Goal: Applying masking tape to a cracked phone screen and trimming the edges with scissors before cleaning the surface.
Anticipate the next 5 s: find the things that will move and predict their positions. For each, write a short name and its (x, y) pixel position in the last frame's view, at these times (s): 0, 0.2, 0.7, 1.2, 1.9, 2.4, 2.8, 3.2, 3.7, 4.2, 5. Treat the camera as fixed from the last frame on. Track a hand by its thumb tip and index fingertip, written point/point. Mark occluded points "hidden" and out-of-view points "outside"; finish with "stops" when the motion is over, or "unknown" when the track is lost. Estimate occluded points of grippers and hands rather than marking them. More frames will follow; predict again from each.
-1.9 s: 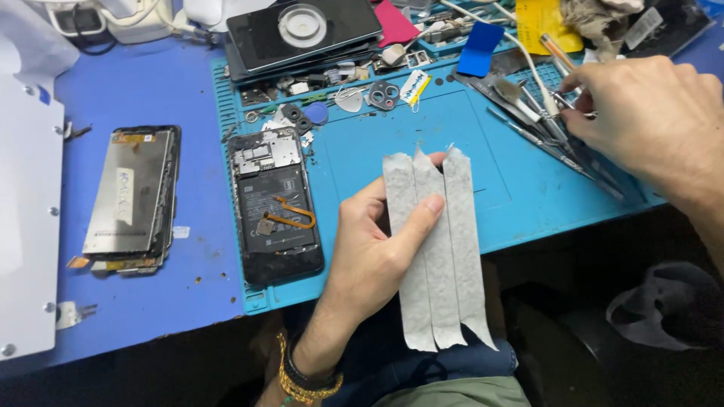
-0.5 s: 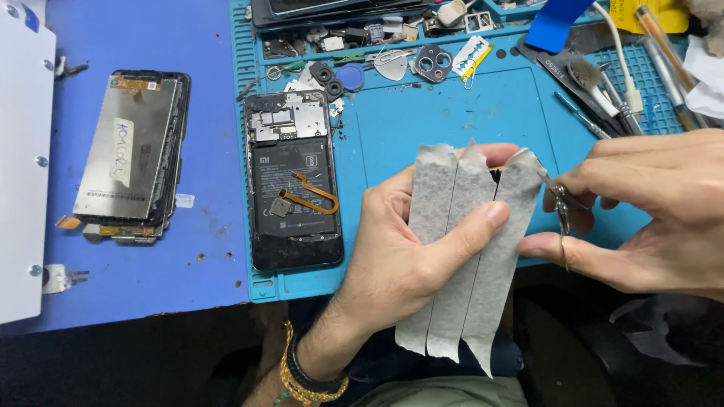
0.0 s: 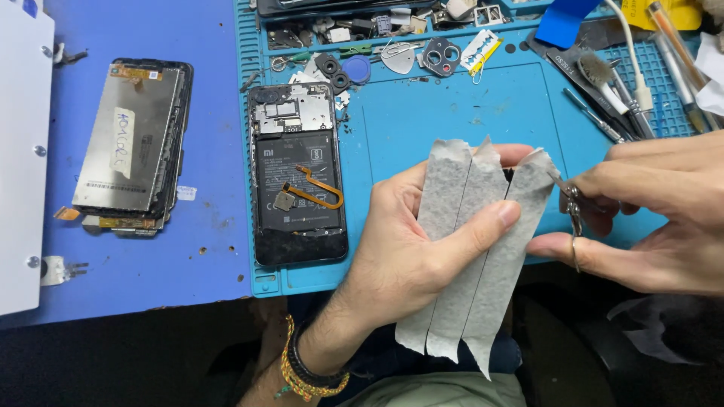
phone screen covered in masking tape: (471, 254) (470, 257) (478, 269) (482, 277) (483, 282) (483, 284) (477, 292) (475, 296) (479, 300) (475, 274) (480, 262)
small metal scissors: (571, 203) (578, 207) (611, 213) (611, 235) (615, 230) (611, 227) (628, 254) (633, 260) (640, 263) (642, 186) (545, 212)
small masking tape scrap: hidden hidden hidden hidden hidden hidden hidden hidden (589, 254) (614, 173) hidden
left hand: (514, 210)/(524, 165) (517, 215)/(530, 173) (530, 231)/(545, 179) (537, 248)/(542, 185) (543, 258)/(553, 185) (544, 262)/(558, 186) (545, 287)/(562, 220) (545, 294)/(565, 222) (543, 295)/(566, 225) (533, 246)/(536, 169) (531, 195)/(526, 169)
right hand: (531, 258)/(585, 218) (546, 261)/(595, 223) (590, 268)/(609, 218) (586, 286)/(611, 239) (598, 285)/(626, 248) (596, 292)/(624, 240) (610, 323)/(654, 272) (632, 332)/(649, 288) (631, 322)/(656, 285) (617, 239)/(622, 198) (531, 235)/(599, 207)

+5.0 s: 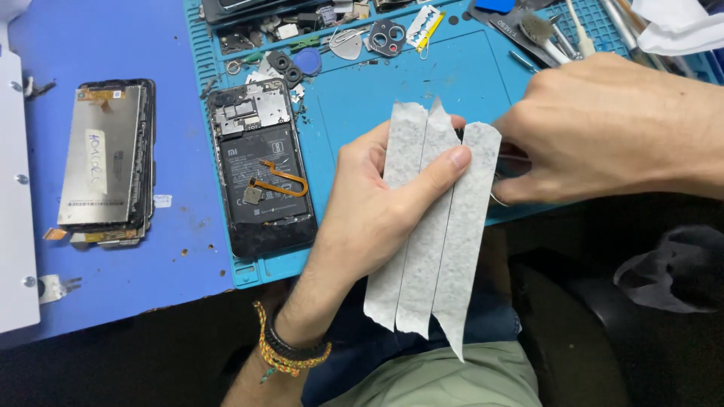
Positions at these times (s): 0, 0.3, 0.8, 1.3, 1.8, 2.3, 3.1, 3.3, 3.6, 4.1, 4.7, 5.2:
phone screen covered in masking tape: (431, 224) (441, 216) (430, 218) (430, 243) (426, 238) (423, 236) (429, 242) stops
small metal scissors: (503, 172) (512, 163) (569, 136) (537, 166) (521, 179) (518, 178) (526, 181) (523, 181) (521, 180) (526, 171) (526, 172) (568, 170)
small masking tape scrap: hidden hidden (542, 138) hidden hidden hidden (439, 137) stops
left hand: (463, 152)/(464, 129) (482, 147)/(473, 130) (456, 147)/(456, 124) (480, 192)/(469, 179) (475, 196)/(461, 195) (473, 195)/(465, 185) (483, 210)/(460, 207) (483, 209)/(460, 208) (483, 209)/(475, 194) (476, 203)/(466, 192) (477, 206)/(468, 197) (479, 208)/(479, 186)
right hand: (492, 196)/(554, 160) (495, 188)/(555, 164) (572, 187)/(581, 113) (534, 224)/(556, 180) (505, 233)/(559, 187) (506, 238)/(550, 181) (512, 239)/(532, 161) (510, 238)/(536, 164) (512, 241)/(533, 170) (517, 235)/(537, 190) (515, 235)/(548, 188) (556, 238)/(594, 188)

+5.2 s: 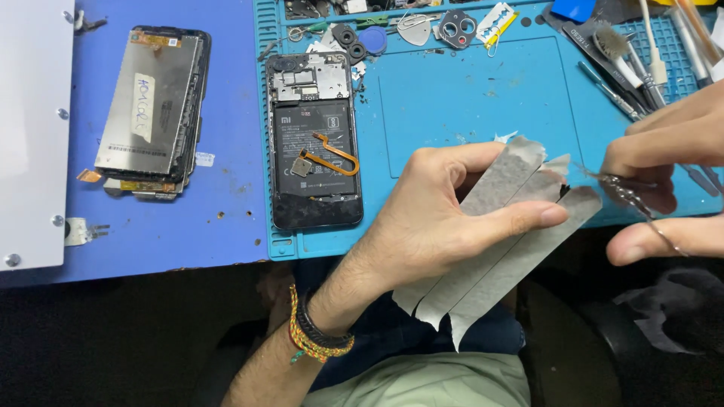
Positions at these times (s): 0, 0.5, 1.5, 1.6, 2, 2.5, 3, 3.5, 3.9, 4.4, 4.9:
phone screen covered in masking tape: (493, 240) (492, 240) (491, 245) (492, 246) (495, 242) (498, 245) (499, 245) (487, 267) stops
small metal scissors: (622, 191) (607, 192) (590, 195) (587, 195) (577, 190) (572, 191) (571, 188) (602, 209) (608, 224) (604, 218) (593, 212)
left hand: (557, 213)/(551, 192) (560, 212)/(538, 204) (563, 221)/(544, 220) (565, 224)/(546, 219) (559, 215)/(550, 205) (561, 220)/(537, 219) (554, 218)/(539, 213) (560, 247)/(502, 244) (566, 270)/(482, 240) (569, 268)/(485, 241) (565, 263)/(495, 248)
right hand: (599, 257)/(646, 213) (592, 256)/(647, 212) (567, 251)/(608, 200) (564, 249)/(600, 199) (562, 252)/(594, 209) (560, 258)/(603, 203) (558, 252)/(581, 211) (584, 275)/(623, 225) (599, 299)/(643, 235) (594, 292)/(634, 236) (585, 284)/(602, 233)

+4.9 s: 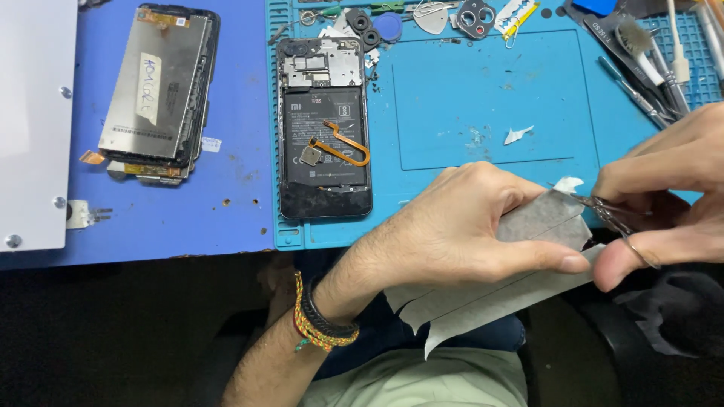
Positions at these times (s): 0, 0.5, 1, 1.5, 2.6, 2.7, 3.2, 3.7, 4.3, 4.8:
phone screen covered in masking tape: (498, 269) (500, 272) (495, 274) (495, 272) (475, 214) (477, 226) (488, 221) (517, 208) (696, 104) (615, 122)
small metal scissors: (608, 213) (643, 219) (604, 218) (605, 213) (557, 158) (552, 147) (560, 165) (693, 78) outside outside
left hand: (586, 263)/(510, 246) (585, 267)/(520, 257) (586, 267)/(504, 244) (584, 265)/(510, 250) (491, 92)/(515, 114) (512, 100)/(507, 129) (547, 131)/(506, 149) (551, 140)/(517, 143) (503, 149)/(506, 69) (492, 137)/(512, 139)
right hand: (596, 285)/(615, 234) (639, 295)/(622, 235) (594, 297)/(628, 219) (603, 289)/(631, 234) (555, 229)/(608, 153) (545, 220)/(605, 146) (540, 217)/(577, 159) (619, 128)/(629, 119) (671, 100)/(683, 86) (670, 93)/(673, 86)

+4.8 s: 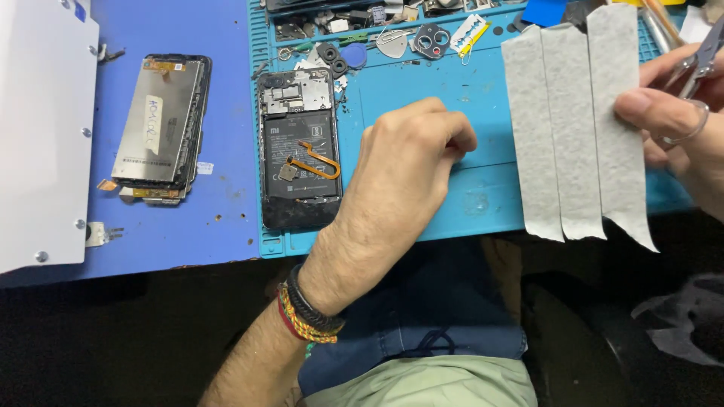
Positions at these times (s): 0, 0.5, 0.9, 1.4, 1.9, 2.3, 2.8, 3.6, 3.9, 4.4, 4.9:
phone screen covered in masking tape: (577, 127) (569, 125) (562, 101) (547, 120) (502, 79) (528, 178) (468, 217) (480, 232) stops
small metal scissors: (697, 68) (687, 66) (690, 36) (663, 35) (661, 114) (631, 143) (654, 173) (598, 188) (594, 192) (605, 197) (607, 194)
small masking tape scrap: hidden hidden (452, 149) hidden hidden hidden hidden (449, 115) stops
left hand: (452, 149)/(468, 149) (454, 135)/(441, 122) (447, 150)/(430, 119) (494, 138)/(424, 32) (475, 126)/(455, 100) (491, 174)/(497, 123) (492, 189)/(503, 151) (502, 211)/(497, 210) (500, 216)/(498, 214) (499, 220)/(514, 206) (497, 213)/(515, 196)
right hand: (622, 96)/(627, 89) (612, 89)/(618, 86) (615, 53)/(615, 52) (575, 73)/(585, 69) (624, 144)/(592, 118) (551, 186)/(562, 182) (600, 224)/(595, 180) (567, 266)/(615, 196) (567, 271)/(607, 197) (584, 276)/(600, 215) (590, 271)/(594, 217)

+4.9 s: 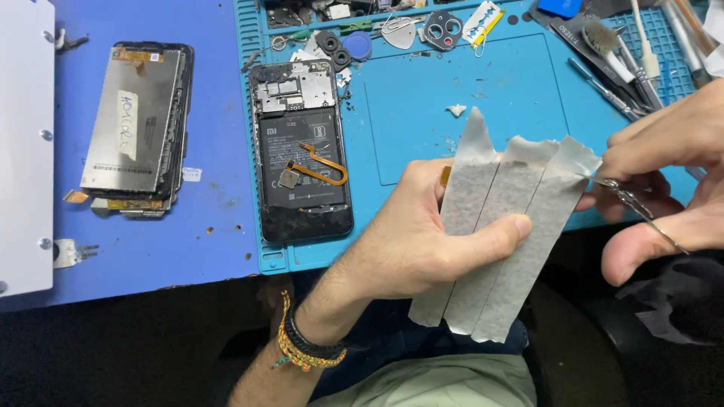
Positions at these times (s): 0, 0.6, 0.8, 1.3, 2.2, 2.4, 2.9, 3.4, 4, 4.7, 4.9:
left hand: (523, 224)/(537, 203) (523, 227)/(546, 209) (525, 230)/(543, 209) (525, 234)/(496, 238) (524, 232)/(505, 236) (526, 233)/(516, 236) (525, 234)/(541, 228) (522, 226)/(531, 218) (527, 235)/(493, 240) (529, 240)/(503, 249) (529, 237)/(501, 244)
right hand: (606, 275)/(607, 218) (606, 270)/(646, 212) (603, 260)/(639, 207) (624, 287)/(649, 228) (602, 278)/(610, 220) (614, 275)/(610, 222) (617, 282)/(633, 217) unknown

